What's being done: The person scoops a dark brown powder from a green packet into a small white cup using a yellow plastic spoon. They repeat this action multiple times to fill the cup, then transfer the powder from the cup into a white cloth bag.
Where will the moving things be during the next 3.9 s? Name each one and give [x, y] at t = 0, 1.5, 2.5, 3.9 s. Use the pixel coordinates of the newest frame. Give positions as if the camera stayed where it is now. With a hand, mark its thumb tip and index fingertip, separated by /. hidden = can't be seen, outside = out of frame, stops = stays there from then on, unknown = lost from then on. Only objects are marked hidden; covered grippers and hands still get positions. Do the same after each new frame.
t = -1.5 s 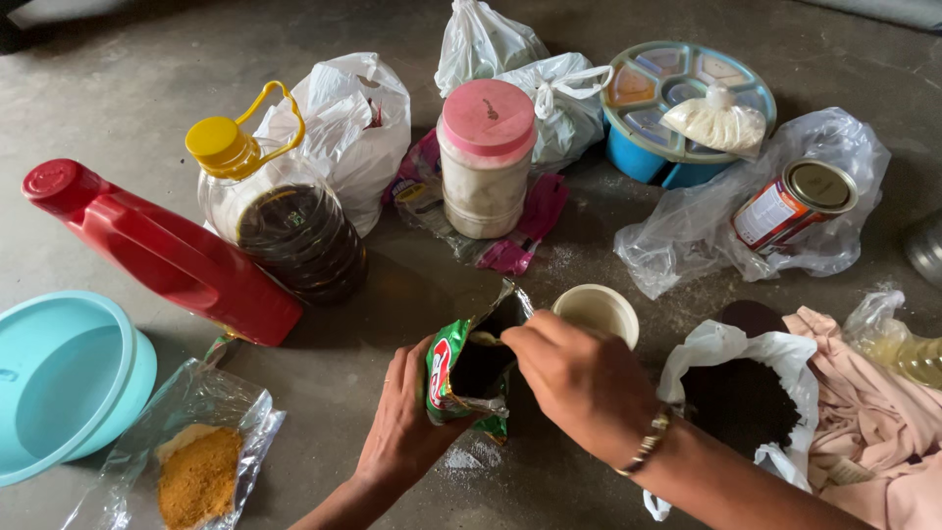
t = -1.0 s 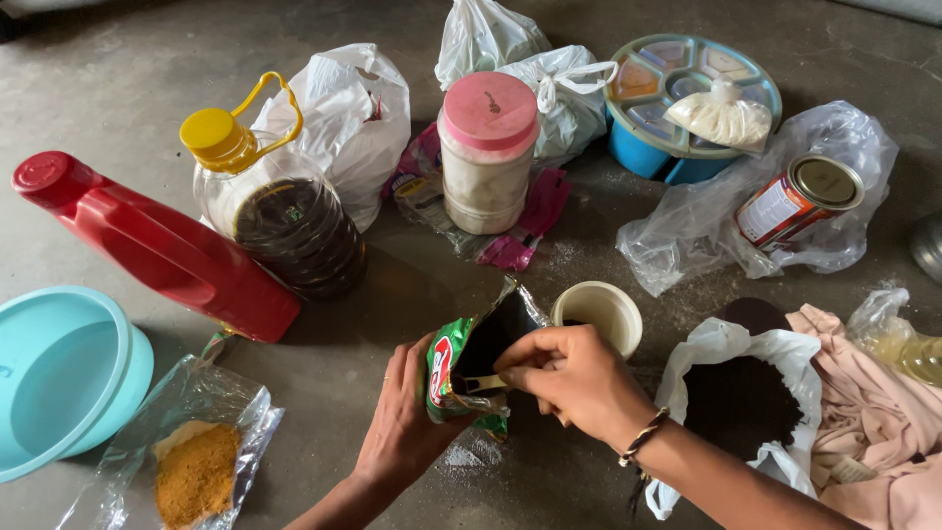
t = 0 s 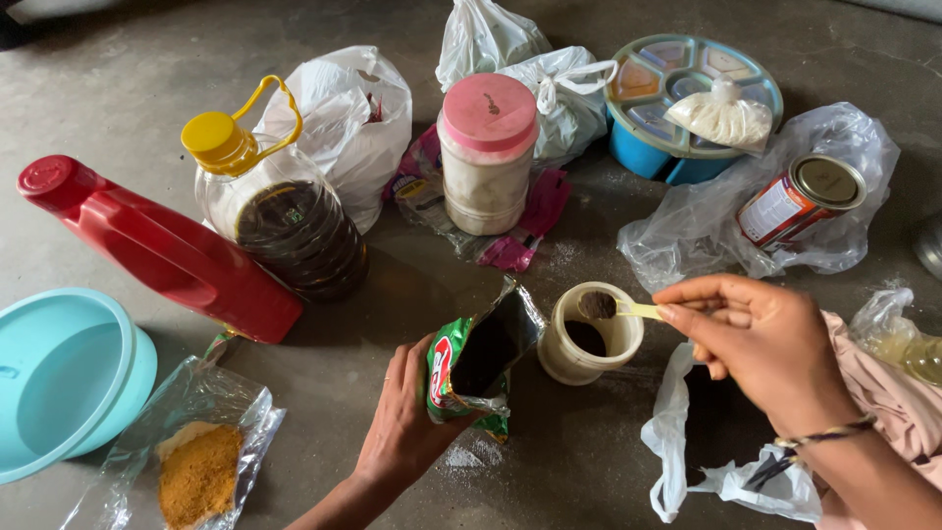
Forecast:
yellow plastic spoon: [620, 308] [493, 378] [612, 294] [507, 363]
right hand: [668, 316]/[657, 298] [517, 374]/[510, 367] [656, 324]/[645, 303] [545, 356]/[541, 351]

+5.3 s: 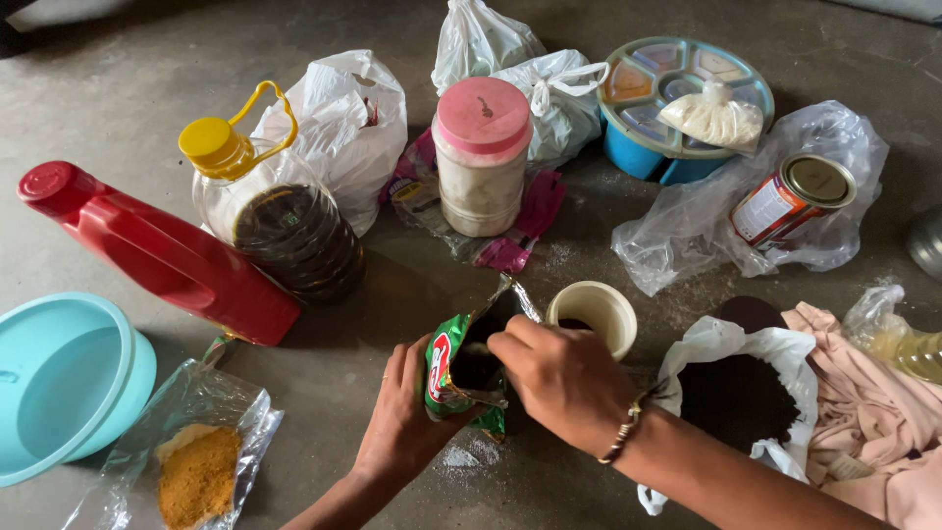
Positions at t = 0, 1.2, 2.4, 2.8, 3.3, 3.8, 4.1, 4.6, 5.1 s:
green foil packet: [468, 364] [475, 362] [470, 364] [473, 363] [475, 365] [476, 365] [500, 389] [497, 403] [508, 397]
yellow plastic spoon: [478, 349] [604, 307] [479, 383] [496, 361] [580, 310] [616, 305] [573, 340] [540, 354] [513, 366]
left hand: [478, 409]/[445, 336] [478, 411]/[443, 335] [480, 414]/[439, 334] [483, 416]/[442, 338] [482, 415]/[440, 338] [476, 413]/[441, 338] [502, 437]/[474, 351] [519, 451]/[476, 352] [492, 373]/[484, 321]
right hand: [504, 353]/[500, 353] [656, 310]/[646, 300] [503, 378]/[493, 370] [528, 353]/[520, 348] [635, 314]/[623, 305] [650, 316]/[646, 297] [618, 340]/[612, 322] [528, 378]/[524, 352] [531, 389]/[532, 347]

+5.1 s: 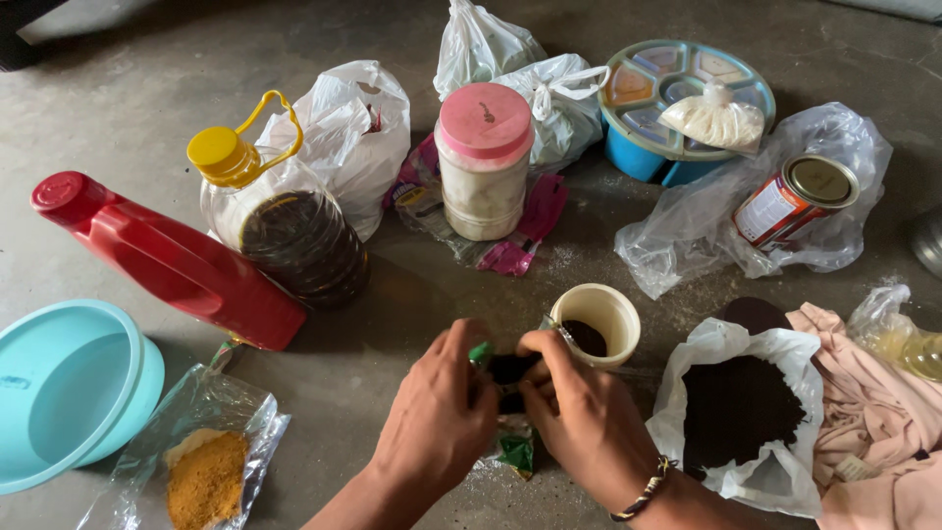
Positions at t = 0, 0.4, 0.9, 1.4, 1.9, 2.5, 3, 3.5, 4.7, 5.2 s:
green foil packet: [508, 400] [495, 385] [496, 389] [496, 361] [499, 356] [496, 367] [484, 385] [502, 404] [496, 393] [497, 383]
yellow plastic spoon: [512, 369] [494, 378] [507, 362] [520, 346] [615, 314] [523, 339] hidden hidden [615, 350] [613, 330]
left hand: [491, 377]/[482, 326] [464, 367]/[457, 363] [470, 361]/[482, 356] [458, 326]/[461, 310] [460, 329]/[459, 306] [463, 324]/[459, 305] [454, 327]/[457, 309] [484, 339]/[479, 320] [465, 351]/[461, 332] [478, 351]/[474, 326]
right hand: [531, 392]/[530, 351] [523, 378]/[526, 364] [513, 402]/[497, 393] [564, 353]/[552, 342] [654, 327]/[649, 306] [551, 351]/[545, 333] [523, 328]/[506, 322] [516, 332]/[511, 326] [656, 359]/[655, 359] [630, 314]/[634, 307]

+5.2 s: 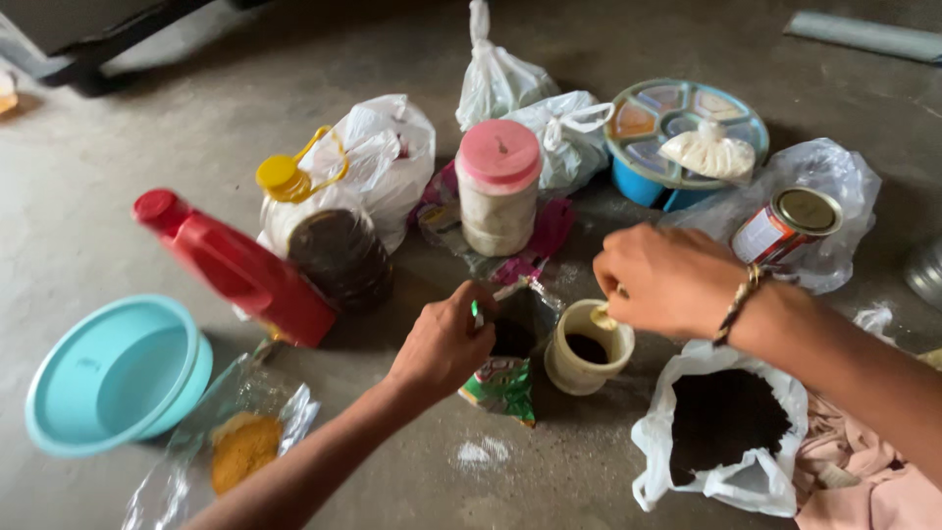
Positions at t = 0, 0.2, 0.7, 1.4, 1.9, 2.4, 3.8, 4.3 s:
yellow plastic spoon: [603, 314] [526, 309] [526, 318] [526, 330] [617, 327] [586, 306] [566, 325] [591, 337]
right hand: [617, 300]/[622, 296] [545, 294]/[547, 292] [511, 342]/[503, 334] [550, 319]/[547, 323] [636, 320]/[637, 313] [602, 303]/[602, 295] [598, 310]/[589, 316] [612, 340]/[611, 333]

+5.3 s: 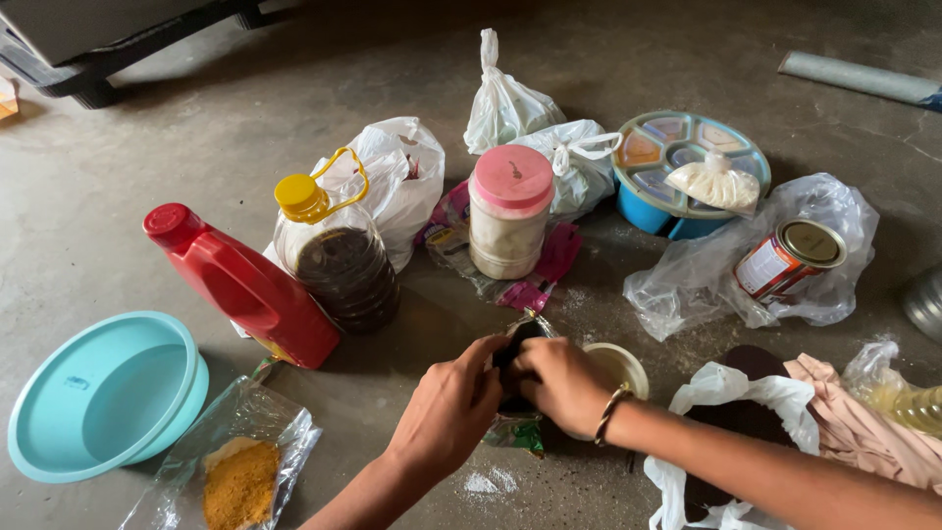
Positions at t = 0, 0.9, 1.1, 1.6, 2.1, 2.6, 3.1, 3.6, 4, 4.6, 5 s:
yellow plastic spoon: hidden [593, 352] [627, 358] [614, 356] [556, 377] [511, 393] [555, 366] [609, 356] [598, 349] hidden hidden
right hand: [518, 386]/[511, 378] [627, 339]/[619, 344] [654, 348]/[651, 342] [629, 350]/[634, 344] [521, 368]/[515, 366] [524, 381]/[518, 379] [589, 350]/[580, 353] [636, 372]/[636, 370] [616, 346]/[614, 334] [520, 390]/[517, 386] [511, 381]/[506, 382]

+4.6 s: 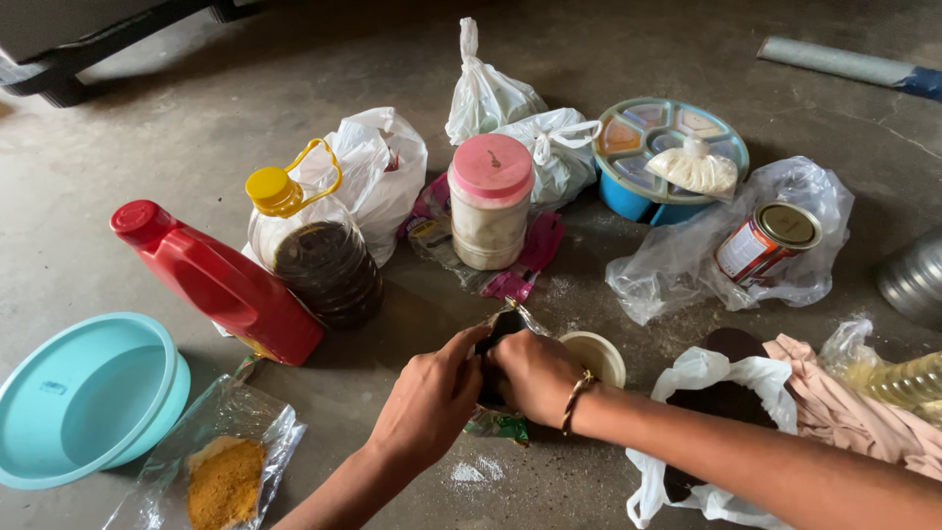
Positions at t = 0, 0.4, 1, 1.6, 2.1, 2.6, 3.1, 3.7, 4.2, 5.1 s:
green foil packet: [493, 389] [497, 390] [502, 377] [507, 375] [501, 377] [498, 380] [500, 373] [505, 371] [504, 371] [496, 379]
yellow plastic spoon: hidden hidden [535, 340] [602, 348] [503, 346] [506, 355] [509, 363] [607, 342] [583, 344] hidden
right hand: [504, 381]/[501, 377] [494, 372]/[489, 373] [575, 331]/[563, 334] [625, 356]/[623, 342] [525, 348]/[525, 346] [497, 372]/[491, 364] [529, 346]/[523, 354] [632, 329]/[627, 328] [597, 341]/[596, 328] [500, 371]/[491, 363]

